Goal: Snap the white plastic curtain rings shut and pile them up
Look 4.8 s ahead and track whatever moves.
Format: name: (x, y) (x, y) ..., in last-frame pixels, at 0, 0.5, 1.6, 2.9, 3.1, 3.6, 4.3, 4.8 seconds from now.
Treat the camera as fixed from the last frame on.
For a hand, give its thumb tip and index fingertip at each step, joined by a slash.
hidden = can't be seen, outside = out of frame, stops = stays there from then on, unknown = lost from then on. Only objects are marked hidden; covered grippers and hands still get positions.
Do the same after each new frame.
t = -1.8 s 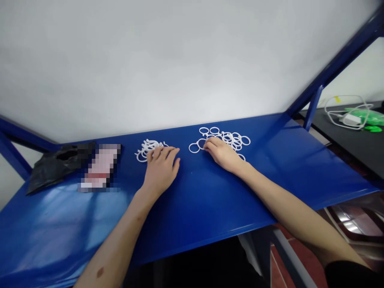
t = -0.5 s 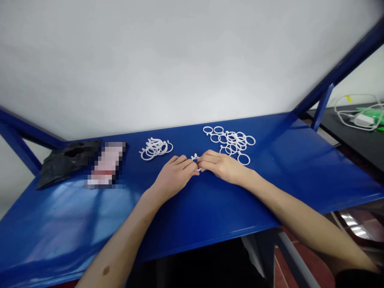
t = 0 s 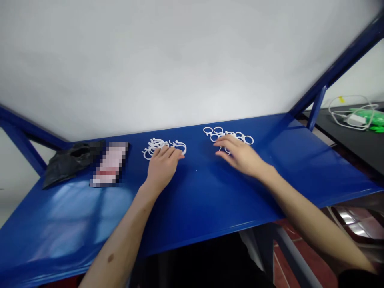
white plastic curtain rings, small stack: (179, 148) (169, 146) hidden hidden hidden hidden hidden hidden
white plastic curtain rings, small stack: (242, 155) (241, 154) (230, 149) (198, 159) (198, 157) (175, 150) stops
white plastic curtain rings, small stack: hidden hidden hidden hidden hidden (240, 144) (235, 144) (204, 166)
left hand: (183, 156)/(182, 157) (176, 153)/(175, 147) (188, 161)/(190, 158) (196, 163)/(197, 166) (197, 164)/(197, 167) (175, 154)/(176, 153) (184, 157)/(184, 153) (201, 170)/(203, 160)
right hand: (218, 154)/(213, 147) (246, 160)/(242, 162) (232, 152)/(231, 154) (202, 165)/(203, 169) (202, 166)/(203, 168) (235, 148)/(238, 142) (237, 147)/(239, 148) (208, 172)/(208, 173)

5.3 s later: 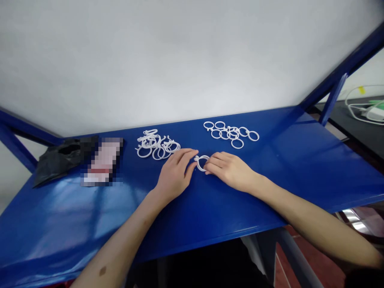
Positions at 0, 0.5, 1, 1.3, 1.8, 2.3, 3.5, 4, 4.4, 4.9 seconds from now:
white plastic curtain rings, small stack: (203, 163) (198, 162) (200, 163) (200, 162) (161, 142) hidden hidden hidden hidden hidden
white plastic curtain rings, small stack: (237, 143) (237, 143) (237, 143) (237, 143) (237, 143) (237, 141) (200, 159) (199, 161) (188, 151) (166, 143)
left hand: (194, 163)/(199, 156) (194, 172)/(197, 178) (199, 173)/(198, 178) (197, 167)/(196, 175) (168, 149)/(169, 148) (171, 149)/(169, 147) (200, 170)/(200, 169) (197, 165)/(196, 171) (186, 157)/(191, 158) (172, 149)/(171, 148)
right hand: (206, 170)/(207, 171) (203, 177)/(203, 172) (203, 173)/(206, 171) (205, 166)/(208, 169) (229, 151)/(228, 134) (236, 147)/(236, 146) (205, 167)/(205, 170) (204, 166)/(205, 171) (210, 156)/(205, 146) (251, 142)/(252, 129)

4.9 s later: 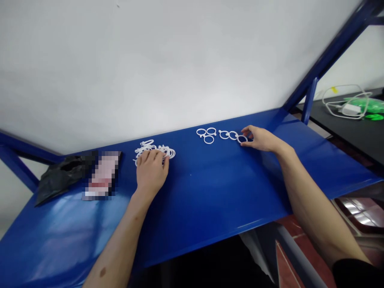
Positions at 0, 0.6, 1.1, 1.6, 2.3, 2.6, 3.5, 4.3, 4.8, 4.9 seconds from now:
white plastic curtain ring: (242, 139) (234, 135) (231, 135) (231, 134) (223, 132) (223, 132) (225, 134) (193, 164) (188, 161) (178, 155)
white plastic curtain ring: (233, 135) (231, 135) (227, 134) (226, 134) (220, 131) (219, 131) (224, 134) (191, 164) (187, 161) (177, 156)
white plastic curtain ring: (224, 134) (224, 134) (224, 134) (224, 134) (218, 130) (218, 131) (224, 135) (193, 165) (188, 162) (178, 156)
left hand: (168, 157)/(167, 156) (168, 156)/(166, 154) (197, 176)/(197, 174) (196, 175)/(196, 174) (196, 175)/(196, 173) (195, 175)/(196, 173) (195, 175)/(196, 174) (196, 172)/(194, 173) (190, 166)/(190, 168) (181, 162)/(181, 160)
right hand: (241, 144)/(242, 133) (231, 139)/(232, 133) (229, 139)/(229, 131) (227, 138)/(229, 131) (220, 135)/(222, 128) (220, 137)/(222, 127) (225, 138)/(226, 139) (198, 171)/(201, 174) (198, 170)/(194, 169) (203, 158)/(199, 150)

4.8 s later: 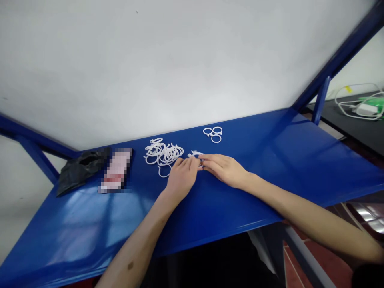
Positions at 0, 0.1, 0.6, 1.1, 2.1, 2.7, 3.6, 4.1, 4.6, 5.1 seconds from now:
white plastic curtain ring: (197, 158) (187, 153) hidden hidden hidden hidden hidden hidden hidden hidden
white plastic curtain ring: (197, 158) (187, 153) hidden hidden hidden hidden hidden hidden hidden hidden
white plastic curtain ring: (197, 159) (187, 154) hidden hidden hidden hidden hidden hidden hidden hidden
white plastic curtain ring: (208, 131) (208, 131) (208, 131) (205, 130) (218, 130) (204, 152) (200, 159) (202, 166) stops
white plastic curtain ring: (217, 130) (217, 130) (217, 130) (207, 130) (221, 128) (206, 145) (209, 151) (204, 159) (200, 162) (201, 163)
white plastic curtain ring: (216, 138) (216, 138) (214, 135) (207, 133) (200, 158) (183, 151) (195, 158) (202, 167) stops
left hand: (199, 164)/(198, 165) (190, 159)/(190, 158) (169, 149)/(161, 148) (177, 151)/(176, 149) (201, 166)/(203, 163) (185, 151)/(187, 151) (196, 162)/(197, 164) (203, 173)/(204, 174) (200, 172)/(198, 171) (199, 169)/(201, 172)
right hand: (207, 168)/(203, 166) (212, 156)/(208, 149) (214, 136)/(214, 136) (208, 135)/(208, 136) (217, 134)/(219, 135) (210, 151)/(210, 153) (212, 152)/(210, 153) (207, 166)/(203, 168) (203, 169)/(203, 170) (203, 170)/(205, 172)

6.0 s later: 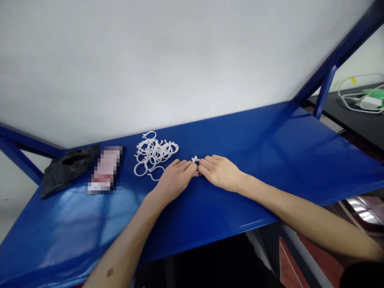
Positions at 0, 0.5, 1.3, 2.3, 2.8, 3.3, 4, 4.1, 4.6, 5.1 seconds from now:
white plastic curtain ring: (196, 164) (196, 162) (192, 154) hidden hidden hidden hidden hidden hidden hidden
white plastic curtain ring: (196, 162) (196, 161) (192, 153) hidden hidden hidden hidden hidden hidden hidden
white plastic curtain ring: (196, 165) (196, 163) (192, 155) hidden hidden hidden hidden hidden hidden hidden
pile of white curtain rings: (154, 153) (154, 153) (154, 153) (160, 149) (161, 152) (167, 154) (168, 157) stops
left hand: (199, 171)/(193, 176) (196, 169)/(194, 175) (191, 163)/(194, 167) (173, 146)/(170, 136) (184, 159)/(175, 139) (179, 141)/(173, 129) (169, 149)/(161, 138) (171, 152)/(163, 139) (169, 150)/(166, 143) (170, 149)/(168, 146)
right hand: (200, 170)/(202, 172) (201, 168)/(201, 170) (198, 166)/(197, 164) (203, 159)/(199, 151) (202, 160)/(198, 154) (202, 161)/(198, 155) (201, 163)/(195, 154) (197, 170)/(192, 152) (193, 185)/(189, 163) (193, 173)/(192, 153)

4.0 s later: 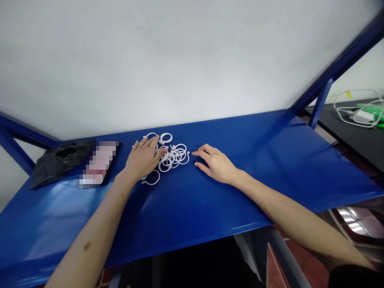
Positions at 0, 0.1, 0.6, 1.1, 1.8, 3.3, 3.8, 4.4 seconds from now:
pile of white curtain rings: (163, 156) (163, 156) (165, 157) (163, 158) (162, 160) (162, 161) (154, 160) (150, 159)
left hand: (165, 148)/(158, 136) (167, 152)/(160, 137) (164, 149)/(163, 142) (166, 148)/(164, 144) (168, 151)/(167, 150) (160, 150)/(161, 151) (173, 157)/(175, 157) (182, 161)/(185, 157)
right hand: (195, 164)/(190, 154) (191, 171)/(187, 152) (186, 186)/(183, 164) (187, 174)/(187, 153) (188, 171)/(188, 150) (193, 170)/(188, 152) (189, 172)/(185, 154) (196, 158)/(192, 161)

